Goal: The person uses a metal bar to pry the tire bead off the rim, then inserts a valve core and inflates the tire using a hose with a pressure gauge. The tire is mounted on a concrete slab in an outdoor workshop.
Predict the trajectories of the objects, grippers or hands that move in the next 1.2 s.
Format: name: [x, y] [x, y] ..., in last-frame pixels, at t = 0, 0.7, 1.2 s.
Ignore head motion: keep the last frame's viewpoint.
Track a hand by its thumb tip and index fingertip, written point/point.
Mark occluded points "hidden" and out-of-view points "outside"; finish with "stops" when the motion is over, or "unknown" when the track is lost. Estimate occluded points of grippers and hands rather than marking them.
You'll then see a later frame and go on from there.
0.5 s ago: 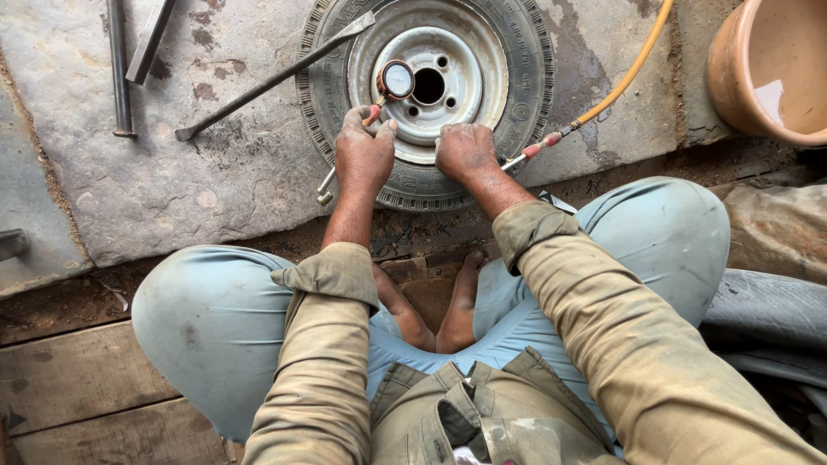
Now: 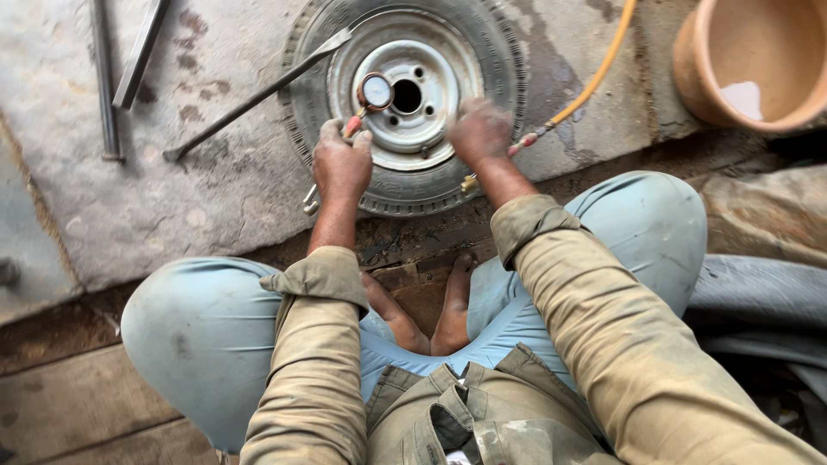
tire pressure gauge with red stem: [351, 127] [369, 128] [589, 96]
left hand: [366, 136]/[343, 126] [365, 163]/[330, 158] [539, 139]/[526, 134]
right hand: [453, 120]/[475, 123] [542, 145]/[562, 134] [700, 49]/[688, 31]

